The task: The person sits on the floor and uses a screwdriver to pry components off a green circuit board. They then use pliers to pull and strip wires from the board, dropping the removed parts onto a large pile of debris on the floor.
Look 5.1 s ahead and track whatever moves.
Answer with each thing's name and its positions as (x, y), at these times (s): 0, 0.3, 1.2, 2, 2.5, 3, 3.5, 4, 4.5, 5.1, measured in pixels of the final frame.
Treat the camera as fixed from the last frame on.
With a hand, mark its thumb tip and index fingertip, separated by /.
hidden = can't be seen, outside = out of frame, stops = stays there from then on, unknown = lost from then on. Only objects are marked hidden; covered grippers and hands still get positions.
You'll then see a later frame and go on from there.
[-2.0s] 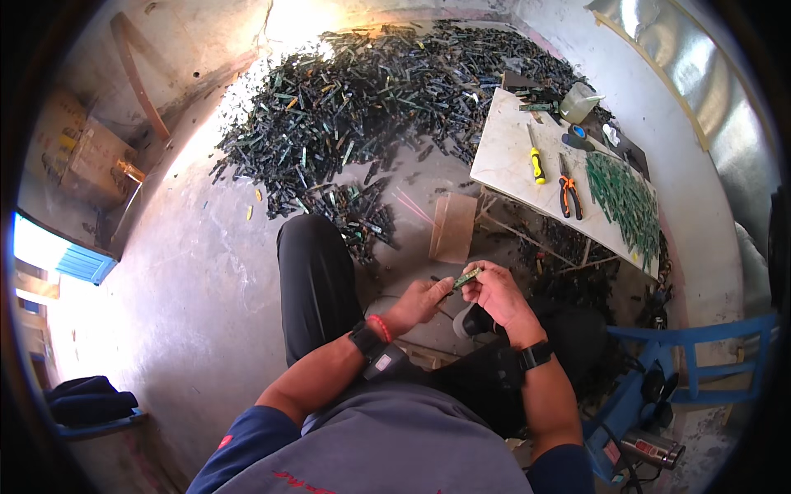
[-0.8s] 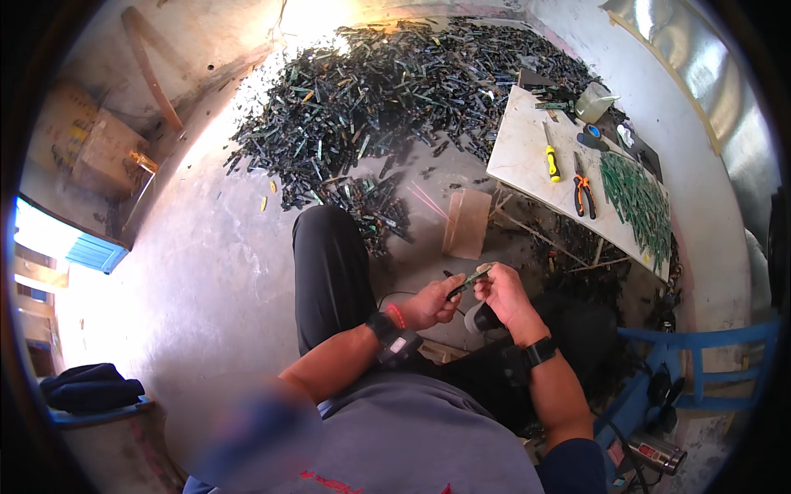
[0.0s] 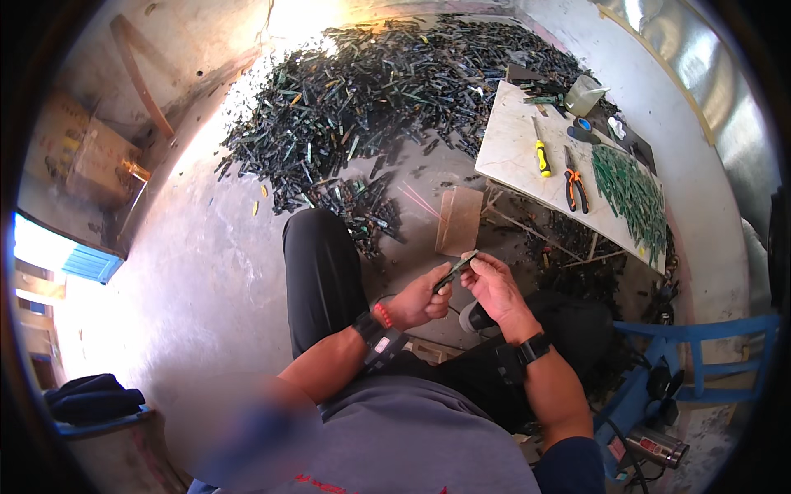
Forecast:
green and black circuit board strip: (456, 270) (456, 276) (451, 282) (450, 278) (460, 263) (456, 261) (475, 280) (474, 272) (483, 256) (486, 190)
left hand: (446, 263)/(436, 292) (445, 267)/(436, 292) (435, 262)/(434, 278) (436, 244)/(455, 280) (459, 268)/(465, 289) (462, 273)/(463, 294) (474, 301)/(465, 316) (468, 285)/(466, 307) (462, 256)/(465, 278) (472, 194)/(475, 216)
right hand: (475, 261)/(466, 258) (472, 268)/(466, 264) (468, 283)/(459, 277) (465, 290)/(463, 280) (469, 280)/(469, 268) (481, 276)/(477, 265) (481, 262)/(475, 259) (489, 262)/(483, 257) (499, 251)/(493, 245) (534, 173)/(548, 167)

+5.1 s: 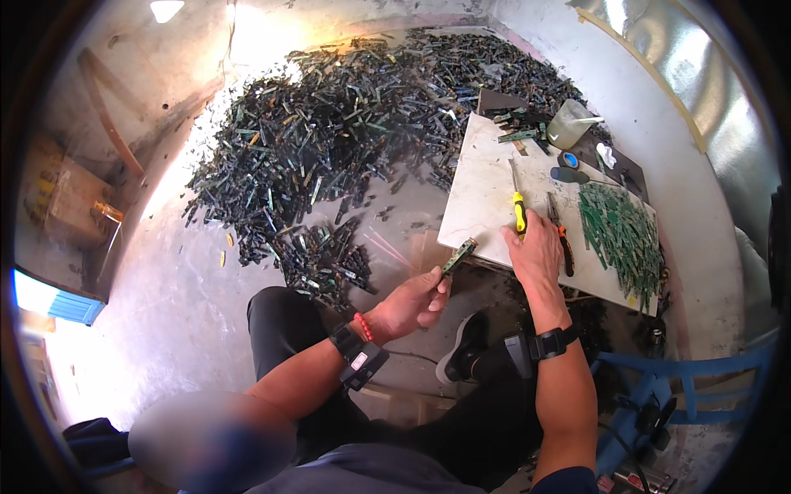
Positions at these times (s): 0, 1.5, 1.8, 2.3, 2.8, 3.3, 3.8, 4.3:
green and black circuit board strip: (454, 261) (462, 245) stops
yellow-handled screwdriver: (518, 199) (497, 267) (498, 266) (489, 265) (493, 262) (495, 263) (487, 263) (496, 256)
left hand: (437, 267)/(441, 292) (445, 252)/(450, 277) (446, 251)/(451, 276) (446, 252)/(451, 276) (451, 253)/(453, 278) stops
right hand: (512, 228)/(528, 218) (520, 280)/(524, 274) (521, 277)/(527, 272) (508, 272)/(516, 271) (516, 264)/(524, 267) (517, 268)/(523, 268) (508, 269)/(516, 268) (519, 255)/(525, 256)

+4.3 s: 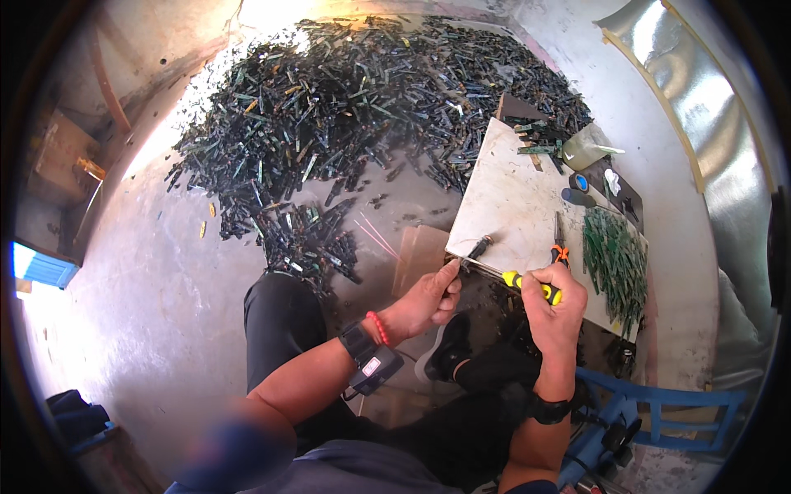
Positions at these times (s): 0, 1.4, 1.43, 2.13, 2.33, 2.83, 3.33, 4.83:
yellow-handled screwdriver: (510, 279) (508, 289) (507, 290) (501, 284) (511, 288) (501, 286) (508, 293) (524, 291)
right hand: (529, 277)/(534, 279) (518, 306)/(524, 293) (517, 305)/(523, 294) (507, 303)/(513, 287) (518, 301)/(520, 287) (510, 301)/(514, 285) (517, 302)/(520, 295) (537, 300)/(537, 291)

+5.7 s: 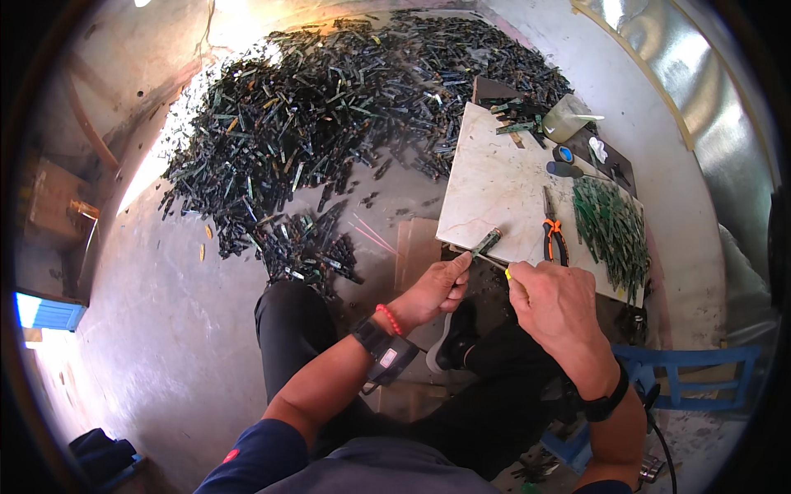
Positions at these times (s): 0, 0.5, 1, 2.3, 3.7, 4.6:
green and black circuit board strip: (481, 247) (483, 244) (478, 243) (475, 241) (469, 239) (466, 237)
yellow-handled screwdriver: (509, 272) (525, 269) (523, 271) (511, 283) (501, 284) (510, 273)
left hand: (467, 253)/(457, 281) (470, 249)/(460, 277) (466, 245)/(456, 274) (459, 245)/(449, 273) (452, 243)/(443, 272) (448, 242)/(442, 272)
right hand: (520, 285)/(530, 284) (537, 269)/(533, 267) (532, 271)/(528, 272) (528, 288)/(516, 287) (506, 291)/(507, 277) (515, 283)/(517, 269)

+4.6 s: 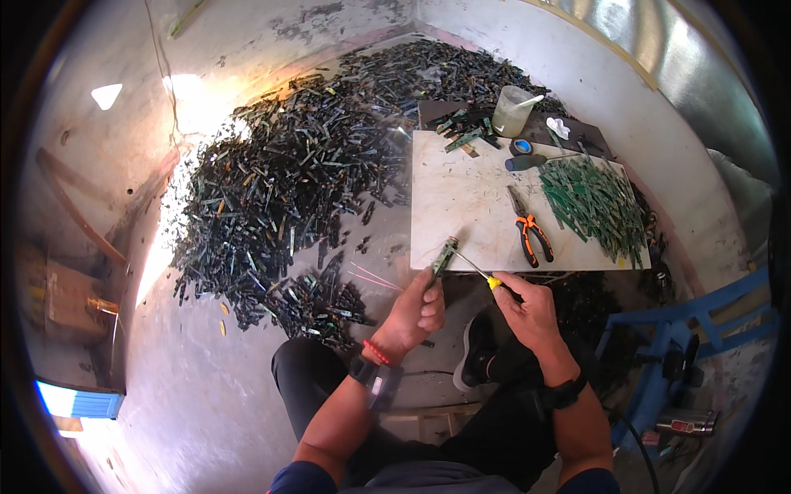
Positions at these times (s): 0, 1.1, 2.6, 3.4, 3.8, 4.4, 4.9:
green and black circuit board strip: (442, 259) (450, 265) (455, 265) (471, 272) stops
yellow-handled screwdriver: (492, 282) (504, 283) (482, 246) (491, 250) (496, 250) (515, 265) (514, 272)
left hand: (427, 269)/(428, 298) (434, 272)/(434, 301) (444, 274)/(443, 304) (457, 279)/(455, 310) stops
right hand: (499, 290)/(499, 275) (512, 288)/(510, 275) (496, 242)/(500, 248) (508, 238)/(511, 244) (510, 238)/(515, 247) (526, 262)/(529, 268) (529, 281)/(531, 278)

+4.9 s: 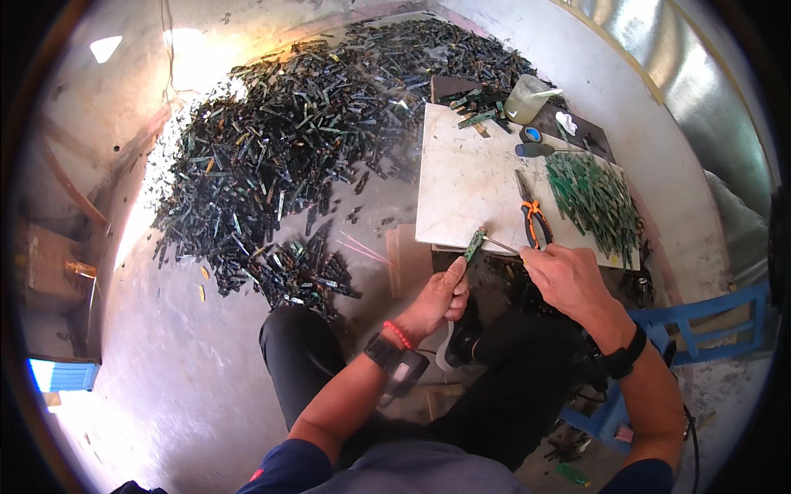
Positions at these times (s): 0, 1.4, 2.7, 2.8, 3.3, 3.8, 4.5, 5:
green and black circuit board strip: (472, 248) (469, 247) (467, 242) (466, 241) (462, 238) (460, 238) (453, 235) (452, 232)
yellow-handled screwdriver: (519, 254) (521, 239) (498, 248) (496, 247) (508, 252) (494, 263) (496, 260) (491, 255)
left hand: (461, 259)/(451, 291) (453, 255)/(449, 288) (452, 253)/(448, 286) (453, 254)/(449, 286) (447, 248)/(443, 280) (449, 251)/(447, 284) (441, 246)/(437, 278) (443, 246)/(442, 280)
right hand: (533, 264)/(535, 262) (531, 235)/(534, 240) (513, 259)/(521, 261) (512, 258)/(520, 260) (511, 248)/(509, 246) (498, 270)/(494, 258) (504, 256)/(492, 255) (497, 260)/(490, 250)

